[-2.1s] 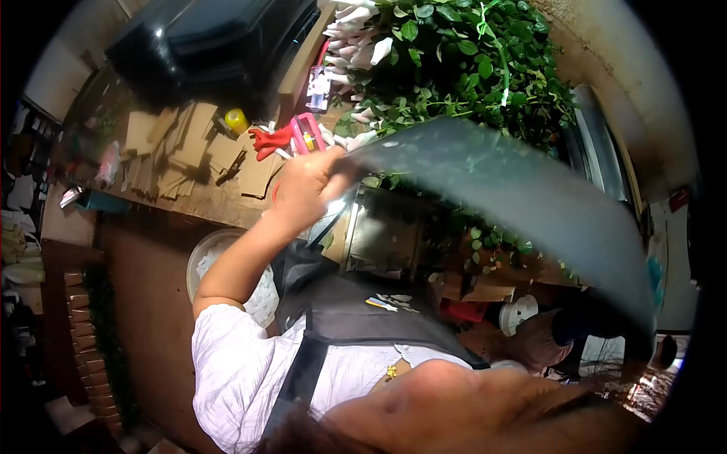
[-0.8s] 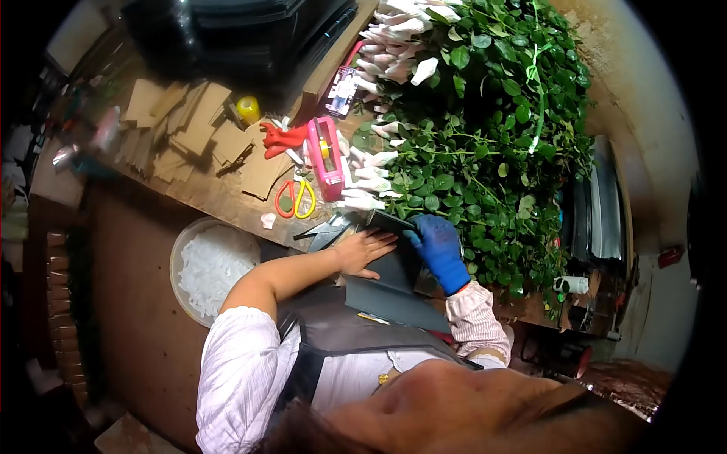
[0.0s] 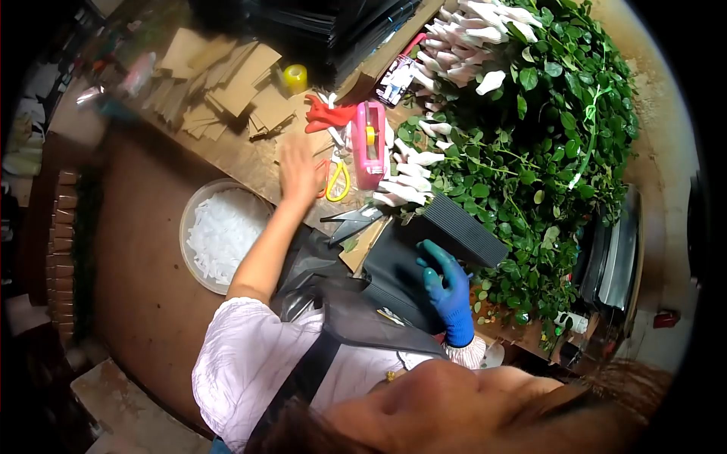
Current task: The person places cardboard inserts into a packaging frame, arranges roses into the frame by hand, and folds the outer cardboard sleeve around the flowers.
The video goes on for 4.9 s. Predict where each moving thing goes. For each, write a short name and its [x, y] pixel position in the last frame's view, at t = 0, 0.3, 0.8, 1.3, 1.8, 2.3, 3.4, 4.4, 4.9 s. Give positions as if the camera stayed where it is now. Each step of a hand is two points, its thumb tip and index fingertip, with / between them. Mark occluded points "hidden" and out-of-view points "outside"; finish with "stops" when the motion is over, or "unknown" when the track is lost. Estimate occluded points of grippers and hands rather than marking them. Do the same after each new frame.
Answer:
brown cardboard insert: [304, 145] [307, 154] [425, 237] [401, 253] [411, 264] [408, 251] [413, 253] [419, 243] [419, 243]
long-stemmed rose: hidden hidden hidden hidden hidden [511, 187] [429, 292] [423, 292] hidden
left hand: [321, 160]/[305, 136] [308, 181]/[285, 148] [400, 279]/[413, 219] [388, 247]/[403, 247] [390, 274]/[405, 259] [390, 275]/[408, 261] [389, 276]/[397, 266] [387, 276]/[404, 260] [397, 270]/[408, 261]
right hand: [425, 270]/[428, 242] [410, 277]/[414, 251] [414, 265]/[420, 253] [406, 256]/[404, 264] [426, 277]/[422, 270] [537, 204]/[535, 198] [462, 310]/[461, 303] [458, 315]/[457, 307] [499, 215]/[507, 203]

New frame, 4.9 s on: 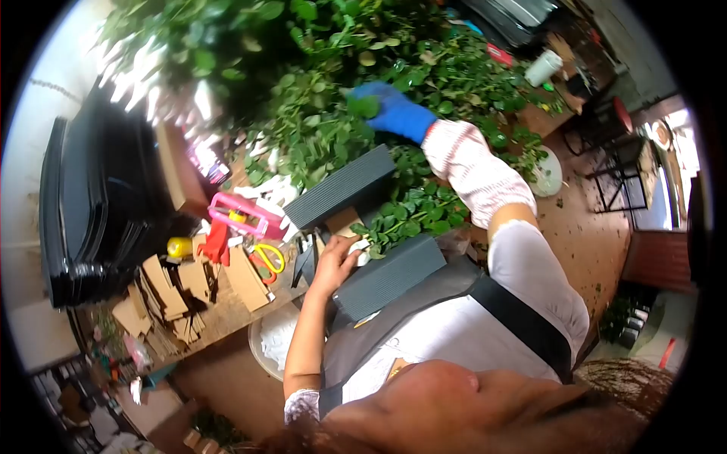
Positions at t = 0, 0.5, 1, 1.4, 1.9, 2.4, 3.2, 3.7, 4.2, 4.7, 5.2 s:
long-stemmed rose: [341, 113] [411, 207] [417, 211] hidden hidden hidden hidden hidden hidden hidden hidden
long-stemmed rose: hidden hidden [353, 122] [324, 82] [470, 102] [391, 170] hidden hidden hidden hidden hidden
long-stemmed rose: hidden hidden hidden hidden hidden hidden [398, 189] [348, 65] [391, 205] [410, 212] hidden
left hand: [359, 254]/[358, 238] [358, 250]/[337, 223] [358, 249]/[348, 230] [355, 240]/[349, 233] [354, 239]/[348, 231] [353, 239]/[338, 227] [353, 241]/[342, 226] [354, 239]/[348, 235] [355, 239]/[335, 222] [355, 238]/[343, 221] [353, 241]/[344, 224]
right hand: [361, 116]/[351, 103] [434, 183]/[440, 178] [393, 110]/[384, 100] [358, 65]/[351, 63] [498, 116]/[490, 100] [425, 139]/[395, 125] [438, 196]/[431, 182] [429, 52]/[392, 20] [424, 183]/[398, 176] [422, 196]/[417, 184] [364, 114]/[364, 104]

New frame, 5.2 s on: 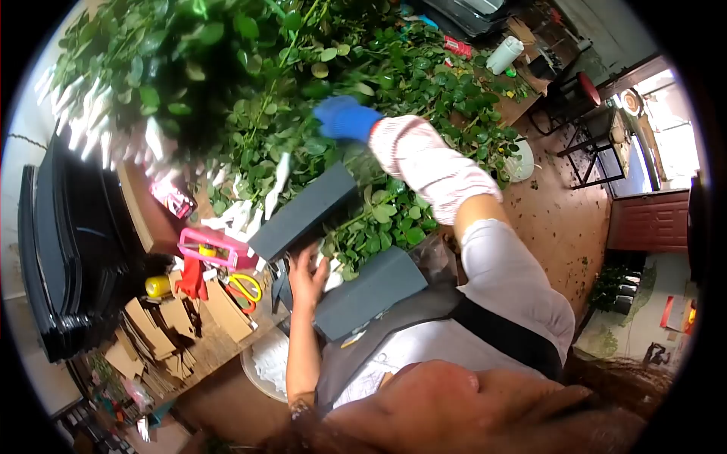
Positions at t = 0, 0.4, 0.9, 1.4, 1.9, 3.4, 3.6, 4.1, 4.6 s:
long-stemmed rose: [312, 125] [297, 104] [300, 112] [300, 112] hidden hidden hidden hidden hidden
long-stemmed rose: hidden hidden [335, 152] [347, 162] [339, 235] [329, 224] [328, 230] stops
white mesh bud sleeves: hidden hidden hidden hidden hidden [319, 266] [274, 279] [288, 296] [289, 318]
left hand: [325, 261]/[314, 245] [325, 261]/[314, 245] [326, 260]/[312, 245] [327, 260]/[312, 243] [328, 262]/[311, 247] [298, 251]/[296, 253] [270, 275]/[276, 276] [283, 280]/[284, 283] [285, 300]/[284, 309]
right hand: [320, 129]/[319, 118] [303, 113]/[299, 107] [369, 141]/[362, 125] [358, 161]/[349, 152] [419, 158]/[378, 148] [338, 231]/[339, 212] [340, 235]/[340, 215] [348, 252]/[345, 226] [349, 243]/[337, 222]

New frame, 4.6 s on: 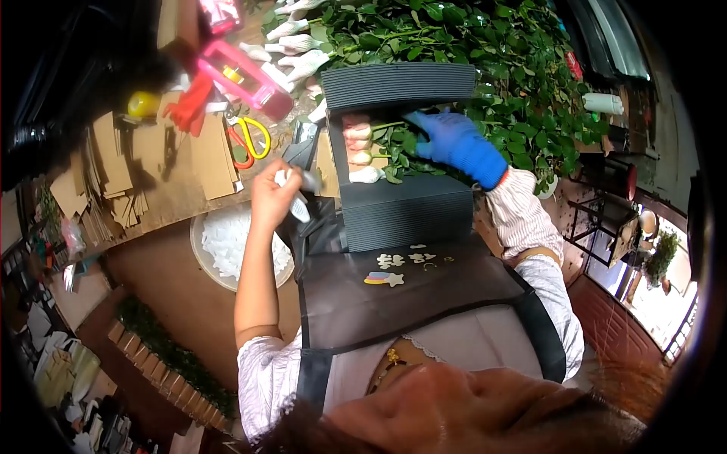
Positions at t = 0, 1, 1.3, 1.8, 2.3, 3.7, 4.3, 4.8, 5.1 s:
long-stemmed rose: [415, 119] [415, 119] [415, 119] [415, 119] [419, 122] [429, 132] [420, 129] hidden hidden
white mesh bud sleeves: [294, 195] [218, 266] hidden hidden hidden hidden hidden hidden hidden
left hand: [300, 172]/[294, 181] [254, 226]/[243, 221] [366, 178]/[339, 133] [364, 179]/[342, 132] [366, 166]/[347, 135] [365, 141]/[350, 131] [361, 141]/[342, 130] [359, 137]/[331, 119] [341, 145]/[320, 125]
right hand: [410, 148]/[407, 119] [388, 173]/[394, 170] [388, 173]/[395, 166] [375, 164]/[378, 152] [379, 155]/[381, 142] [392, 140]/[379, 122] [376, 137]/[377, 129] [356, 182]/[368, 171] [367, 201]/[360, 179]

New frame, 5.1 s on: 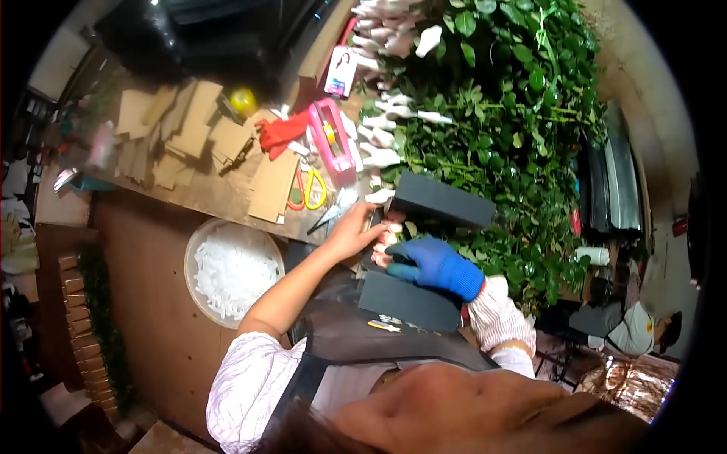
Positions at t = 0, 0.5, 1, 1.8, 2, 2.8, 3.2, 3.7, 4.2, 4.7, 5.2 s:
dark grey corrugated wrapping sheet: hidden outside [338, 41] [446, 195] [451, 195] [436, 188] [433, 183] [437, 186] [439, 193] [462, 195] [462, 195]
brown cardboard insert: hidden hidden [277, 186] [277, 186] [277, 186] [277, 186] [270, 196] [335, 227] [397, 242] [404, 239] [409, 240]
left hand: [382, 228]/[373, 207] outside [349, 174]/[366, 162] [371, 241]/[355, 240] [406, 257]/[413, 244] [405, 263]/[415, 230] [408, 264]/[419, 233] [402, 261]/[416, 233] [376, 255]/[385, 226] [399, 253]/[403, 245] [400, 255]/[405, 248]
right hand: [392, 271]/[390, 256] [394, 282]/[391, 259] [428, 255]/[411, 225] [416, 272]/[410, 262] [412, 268]/[405, 262] [367, 205]/[350, 183] [275, 198]/[267, 190] [358, 236]/[350, 220] [409, 243]/[417, 253] [434, 260]/[434, 262] [490, 213]/[488, 203]

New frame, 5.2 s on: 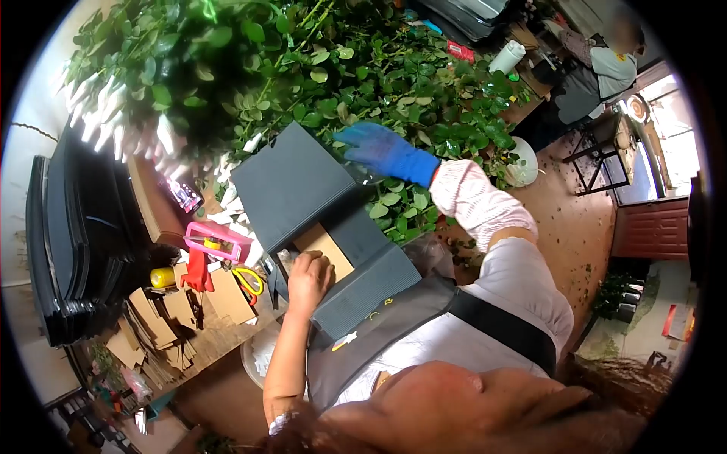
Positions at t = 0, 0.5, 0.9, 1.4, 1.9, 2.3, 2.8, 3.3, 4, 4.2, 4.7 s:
long-stemmed rose: hidden [379, 168] [402, 226] [403, 227] [401, 226] [402, 224] [403, 232] hidden hidden hidden hidden
long-stemmed rose: hidden hidden hidden hidden [364, 151] [387, 123] [400, 214] [396, 219] hidden hidden hidden
long-stemmed rose: hidden hidden hidden hidden hidden hidden hidden [336, 116] [447, 87] [427, 99] [387, 206]
left hand: [329, 268]/[325, 260] [335, 277]/[323, 261] [337, 280]/[330, 269] [334, 283]/[332, 270] [336, 282]/[330, 271] [336, 281]/[332, 268] [337, 282]/[309, 241] [325, 277]/[331, 263] [331, 271]/[328, 265] [331, 270]/[330, 264] [332, 270]/[322, 251]
right hand: [359, 157]/[348, 152] [444, 156]/[430, 150] [424, 178]/[417, 175] [369, 125]/[364, 121] [365, 156]/[360, 151] [433, 105]/[417, 96] [438, 198]/[420, 193] [351, 123]/[347, 117] [485, 104]/[486, 93] [492, 132]/[490, 115] [409, 162]/[402, 157]

